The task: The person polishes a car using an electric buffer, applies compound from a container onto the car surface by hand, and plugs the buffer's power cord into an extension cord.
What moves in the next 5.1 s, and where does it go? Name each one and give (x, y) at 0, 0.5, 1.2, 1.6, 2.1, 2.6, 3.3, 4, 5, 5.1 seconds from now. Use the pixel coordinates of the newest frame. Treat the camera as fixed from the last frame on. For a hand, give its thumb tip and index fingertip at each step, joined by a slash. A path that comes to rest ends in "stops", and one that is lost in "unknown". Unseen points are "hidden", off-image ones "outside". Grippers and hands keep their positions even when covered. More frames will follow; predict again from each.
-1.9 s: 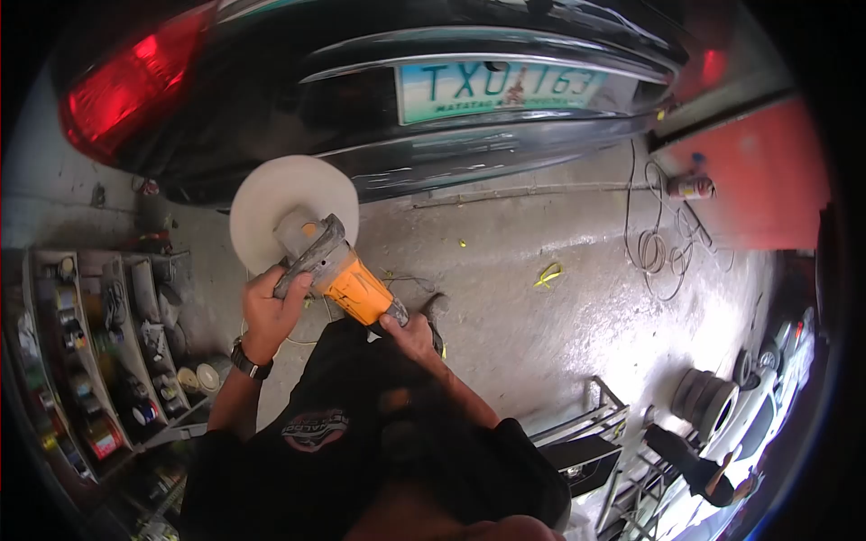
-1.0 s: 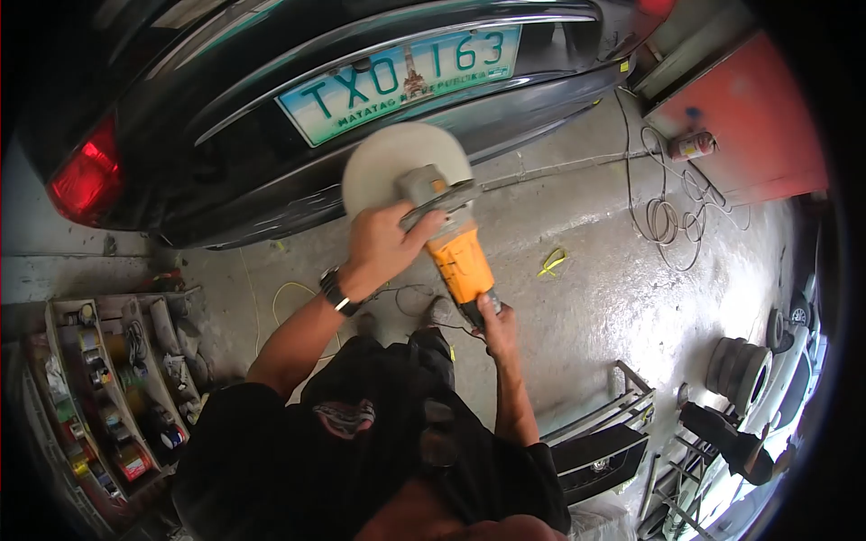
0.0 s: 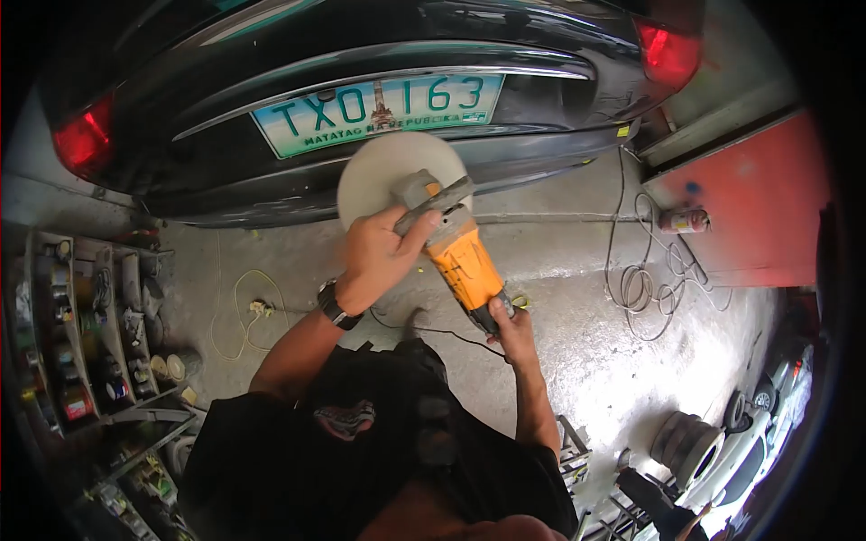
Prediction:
orange electric buffer with white pad: (438, 219) (448, 225) (429, 231) (419, 243) (373, 251) (391, 243) (443, 230) (251, 270) (340, 243) (295, 250)
left hand: (436, 216)/(416, 223) (445, 228)/(433, 219) (434, 255)/(419, 249) (428, 269)/(404, 268) (383, 281)/(363, 279) (390, 278)/(379, 270) (454, 267)/(432, 258) (223, 289)/(217, 298) (314, 276)/(303, 274) (266, 283)/(260, 281)
right hand: (492, 301)/(489, 309) (494, 310)/(488, 319) (464, 314)/(455, 320) (441, 318)/(435, 324) (402, 319)/(400, 315) (419, 317)/(417, 315) (454, 314)/(448, 316) (307, 319)/(331, 318) (406, 316)/(414, 318) (365, 319)/(381, 318)

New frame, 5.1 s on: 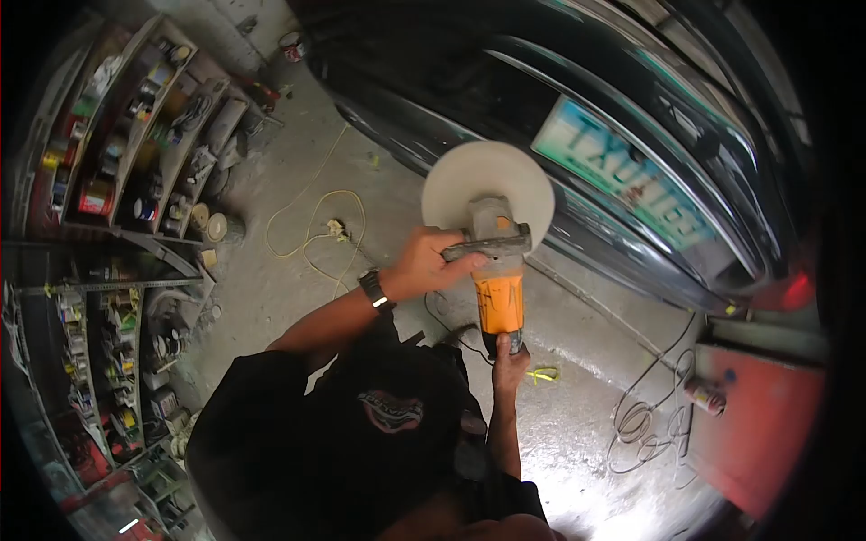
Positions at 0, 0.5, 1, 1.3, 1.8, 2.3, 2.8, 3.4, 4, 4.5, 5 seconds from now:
orange electric buffer with white pad: (495, 239) (324, 144) (421, 211) (541, 276) (552, 269) (357, 172) (308, 146) (426, 212) (316, 140) (484, 241) (618, 311)
left hand: (481, 261)/(468, 251) (284, 139)/(284, 149) (393, 226)/(387, 218) (544, 311)/(528, 298) (551, 311)/(534, 293) (314, 189)/(306, 181) (275, 159)/(267, 156) (380, 232)/(365, 220) (280, 142)/(274, 143) (476, 242)/(459, 238) (647, 309)/(612, 299)
right hand: (500, 335)/(502, 338) (352, 214)/(382, 234) (442, 295)/(447, 298) (522, 355)/(514, 359) (529, 353)/(517, 348) (378, 255)/(398, 258) (332, 214)/(354, 215) (435, 307)/(442, 310) (335, 216)/(357, 224) (485, 337)/(480, 341) (608, 393)/(579, 400)

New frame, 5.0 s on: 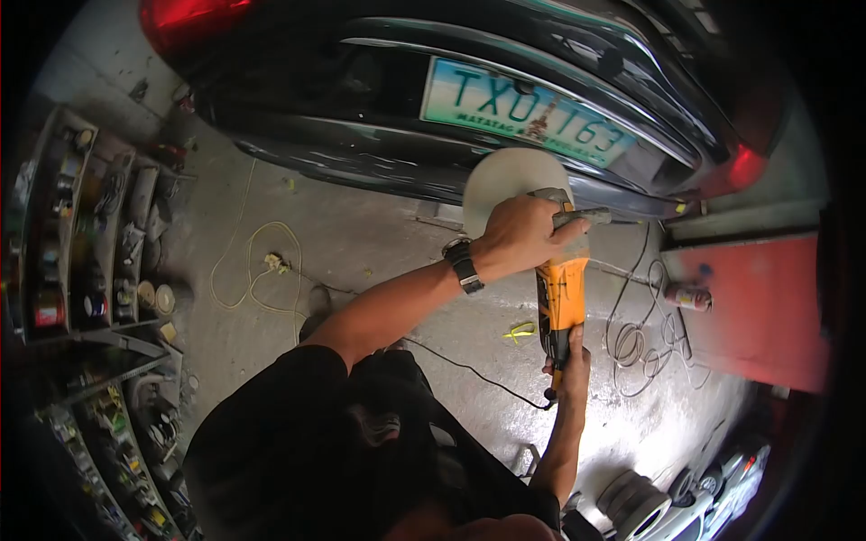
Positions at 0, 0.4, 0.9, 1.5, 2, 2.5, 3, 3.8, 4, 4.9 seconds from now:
orange electric buffer with white pad: (558, 243) (366, 198) (203, 167) (449, 234) (534, 250) (246, 232) (193, 365) (210, 394) (226, 392) (210, 315)
left hand: (583, 230)/(544, 234) (340, 180)/(329, 195) (168, 168)/(169, 184) (449, 256)/(436, 247) (554, 275)/(539, 262) (220, 232)/(221, 234) (176, 352)/(181, 367) (190, 384)/(199, 386) (211, 385)/(220, 384) (212, 301)/(217, 303)
right hand: (579, 327)/(554, 343) (436, 288)/(438, 304) (252, 225)/(283, 244) (464, 315)/(459, 322) (519, 321)/(499, 322) (305, 277)/(322, 295) (298, 353)/(313, 358) (419, 426)/(425, 435) (357, 416)/(393, 400) (329, 400)/(341, 408)

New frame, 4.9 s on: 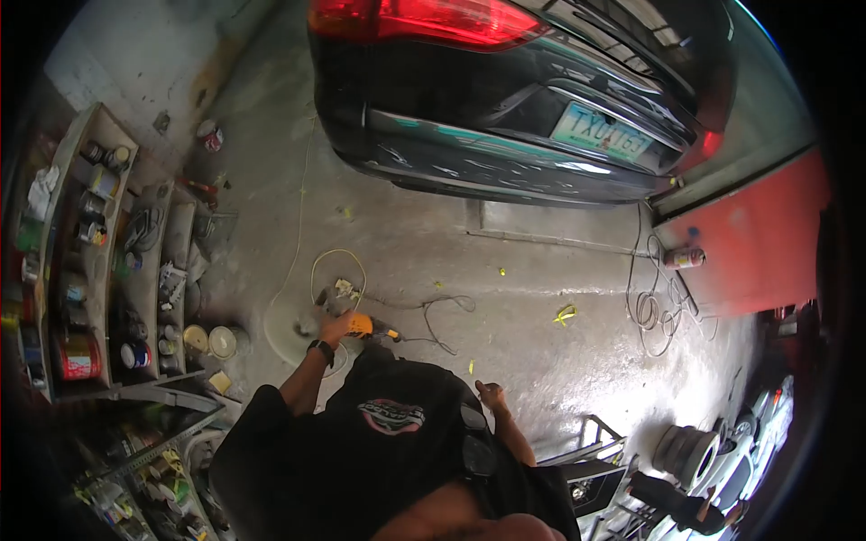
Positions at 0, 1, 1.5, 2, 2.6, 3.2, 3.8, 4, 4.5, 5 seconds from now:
orange electric buffer with white pad: (345, 326) (363, 397) (369, 397) (364, 396) (364, 404) (375, 412) (365, 400) (366, 398) (369, 396) (390, 398)
left hand: (352, 309)/(348, 314) (355, 392)/(352, 402) (355, 403)/(348, 400) (356, 399)/(348, 395) (355, 402)/(358, 408) (368, 417)/(360, 418) (358, 395)/(357, 406) (361, 396)/(357, 401) (362, 394)/(355, 393) (367, 390)/(361, 396)
right hand: (474, 382)/(480, 390) (462, 425)/(462, 432) (489, 445)/(486, 450) (467, 444)/(464, 449) (455, 450)/(456, 449) (477, 450)/(474, 457) (471, 441)/(466, 449) stops

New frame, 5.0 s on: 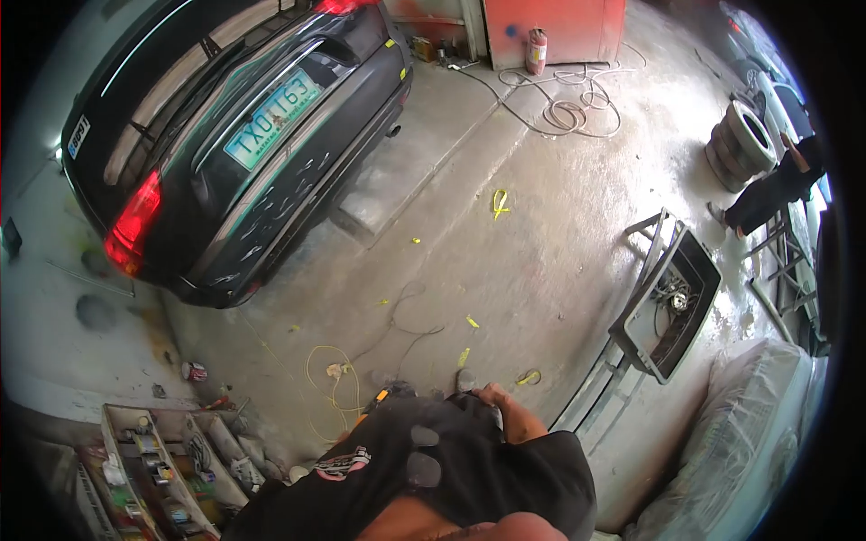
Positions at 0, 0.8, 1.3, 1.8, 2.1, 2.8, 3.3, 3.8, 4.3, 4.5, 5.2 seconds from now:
orange electric buffer with white pad: (368, 411) (382, 394) (340, 404) (271, 354) (257, 308) (281, 277) (292, 235) (253, 277) (258, 292) (253, 291) (241, 297)
left hand: (339, 420)/(346, 427) (325, 420)/(335, 432) (298, 407)/(308, 423) (257, 352)/(258, 359) (241, 313)/(238, 322) (285, 293)/(277, 297) (297, 259)/(284, 265) (258, 301)/(249, 310) (260, 320)/(256, 324) (253, 318)/(250, 322) (241, 325)/(239, 326)
right hand: (469, 390)/(483, 399) (464, 392)/(480, 398) (414, 351)/(430, 362) (318, 365)/(338, 353) (303, 337)/(317, 342) (316, 287)/(322, 280) (330, 261)/(333, 261) (299, 288)/(305, 282) (304, 301)/(307, 291) (298, 300)/(300, 290) (284, 306)/(291, 291)

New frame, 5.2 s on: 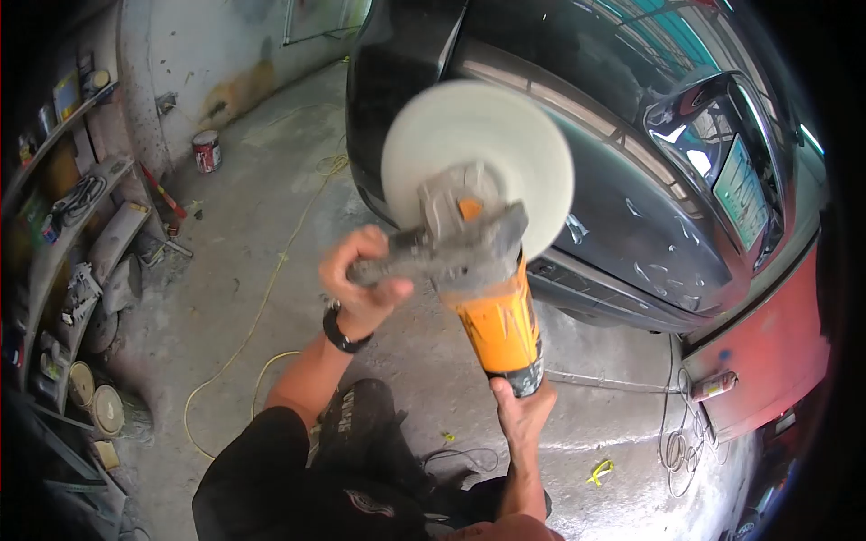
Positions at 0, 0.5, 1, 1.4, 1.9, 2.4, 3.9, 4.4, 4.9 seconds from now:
orange electric buffer with white pad: (478, 237) (460, 266) (453, 265) (461, 202) (485, 270) (644, 319) (672, 335) (672, 305) (564, 265)
left hand: (413, 285)/(375, 260) (401, 312)/(364, 291) (390, 303)/(359, 282) (377, 228)/(339, 212) (473, 347)/(421, 322) (683, 381)/(667, 350) (711, 366)/(706, 340) (702, 356)/(688, 324) (595, 319)/(505, 275)
right hand: (490, 377)/(514, 366) (475, 388)/(498, 380) (471, 390)/(496, 383) (482, 356)/(507, 345) (485, 380)/(485, 370) (586, 402)/(562, 384) (621, 414)/(586, 402) (622, 409)/(592, 396) (531, 382)/(530, 361)

